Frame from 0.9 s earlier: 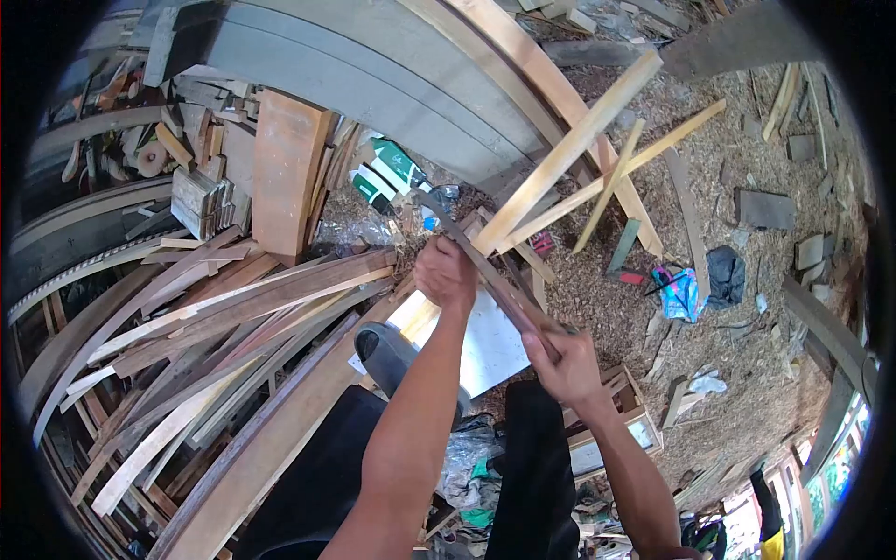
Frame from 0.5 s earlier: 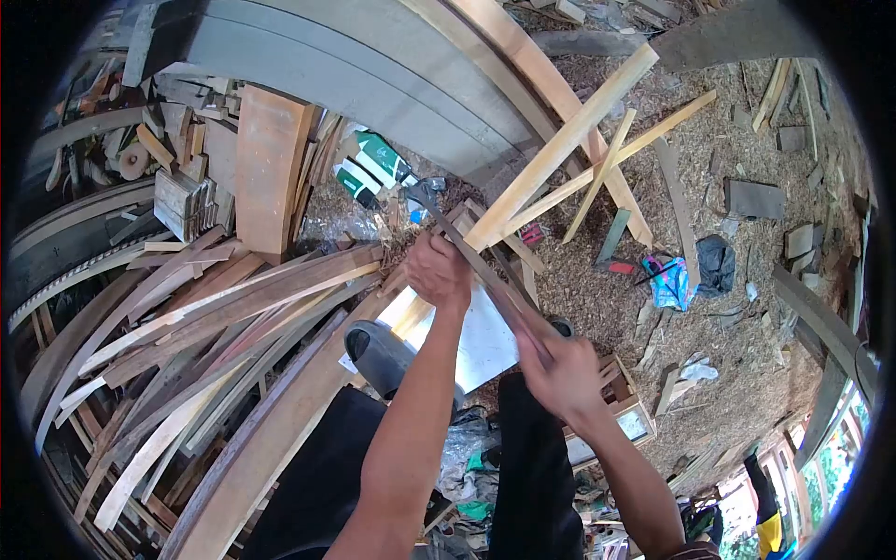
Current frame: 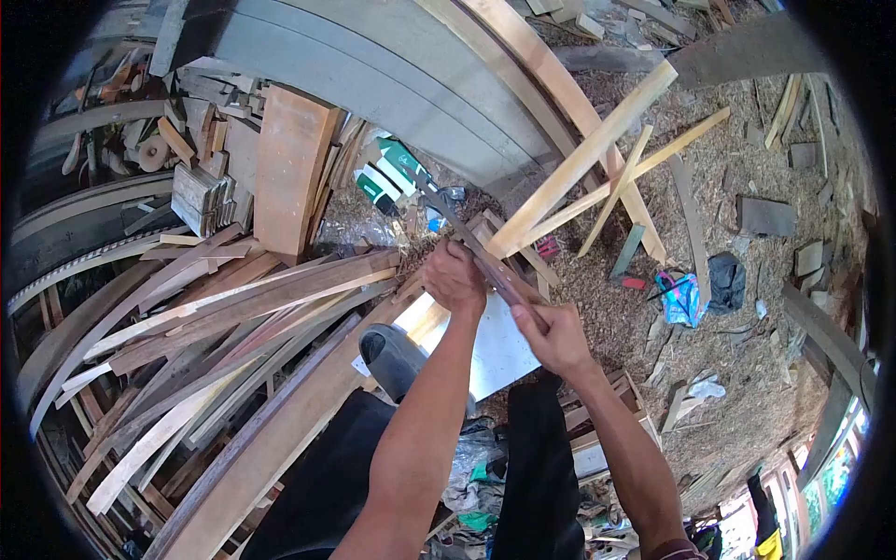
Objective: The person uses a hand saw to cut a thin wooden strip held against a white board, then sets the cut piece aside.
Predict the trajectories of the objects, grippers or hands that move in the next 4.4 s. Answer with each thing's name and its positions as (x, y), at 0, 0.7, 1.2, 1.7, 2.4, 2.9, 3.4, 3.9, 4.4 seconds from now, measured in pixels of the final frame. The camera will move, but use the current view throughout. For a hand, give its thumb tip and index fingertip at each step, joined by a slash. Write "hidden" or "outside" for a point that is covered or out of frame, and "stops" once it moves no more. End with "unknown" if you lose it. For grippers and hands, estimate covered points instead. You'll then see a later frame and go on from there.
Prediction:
hand saw with brown wooden handle: (483, 259) (476, 249) (506, 285) (496, 270) (492, 268) (551, 342) (489, 266) (539, 328) (494, 275)
right hand: (517, 313)/(534, 336) (497, 293)/(518, 325) (540, 353)/(551, 374) (521, 315)/(535, 329) (526, 327)/(540, 348) (586, 428)/(600, 449) (530, 328)/(545, 347) (576, 400)/(586, 414) (529, 340)/(544, 359)

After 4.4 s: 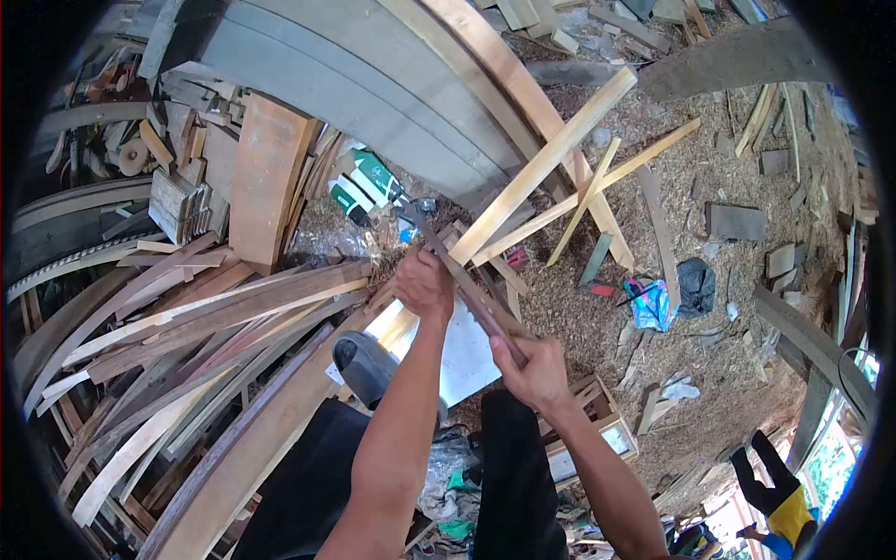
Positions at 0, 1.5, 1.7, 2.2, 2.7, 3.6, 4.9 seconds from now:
hand saw with brown wooden handle: (463, 283) (468, 286) (508, 336) (451, 268) (449, 267) (509, 323) (556, 218)
thin pale wooden strip: (498, 213) (502, 219) (504, 222) (502, 221) (499, 225) (409, 314) (437, 315)
left hand: (423, 254)/(428, 259) (424, 254)/(428, 261) (424, 254)/(426, 263) (422, 255)/(427, 265) (423, 255)/(427, 262) (424, 257)/(427, 260) (415, 343)/(403, 328)
right hand: (498, 344)/(514, 362) (502, 348)/(511, 366) (536, 397)/(546, 415) (479, 319)/(496, 341) (475, 318)/(491, 336) (538, 361)/(550, 382) (550, 243)/(560, 226)

